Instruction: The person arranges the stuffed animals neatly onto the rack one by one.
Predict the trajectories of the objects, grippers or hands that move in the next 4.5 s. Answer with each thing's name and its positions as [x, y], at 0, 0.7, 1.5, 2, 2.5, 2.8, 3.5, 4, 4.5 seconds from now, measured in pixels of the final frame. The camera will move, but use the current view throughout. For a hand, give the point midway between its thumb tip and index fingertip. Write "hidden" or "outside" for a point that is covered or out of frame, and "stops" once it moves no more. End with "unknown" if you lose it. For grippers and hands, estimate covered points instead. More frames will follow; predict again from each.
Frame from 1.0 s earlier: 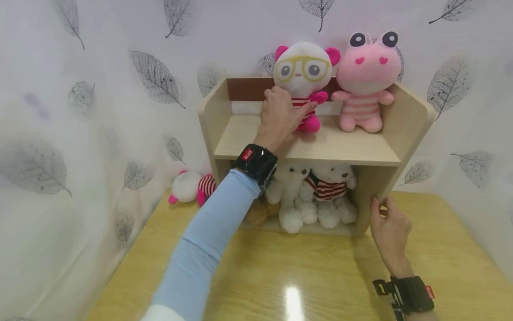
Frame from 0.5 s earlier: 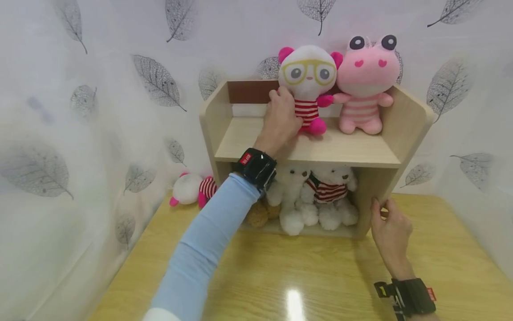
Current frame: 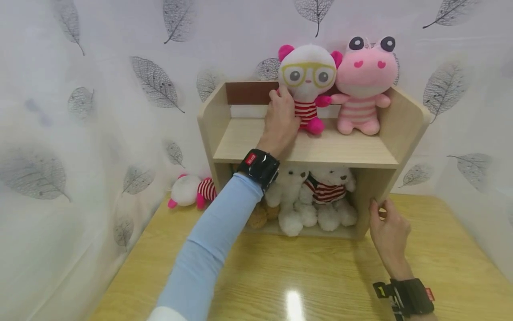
left hand: [292, 105] [297, 110] [310, 128] [333, 170] [326, 226] [314, 241] [258, 235] [220, 224] [201, 201]

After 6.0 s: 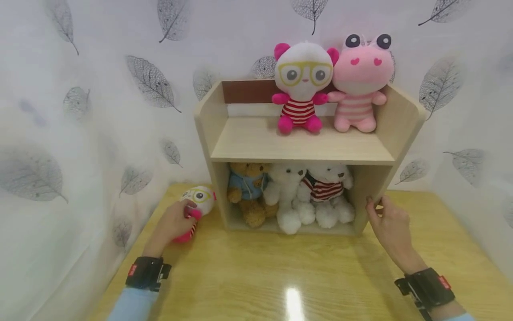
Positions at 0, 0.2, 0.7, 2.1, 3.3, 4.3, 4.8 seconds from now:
pink and white panda plush with yellow glasses: [195, 210] [195, 212] [193, 211] [169, 200] [168, 167] [221, 130] [238, 98]
left hand: [193, 212] [186, 210] [184, 220] [164, 212] [171, 183] [220, 149] [239, 112]

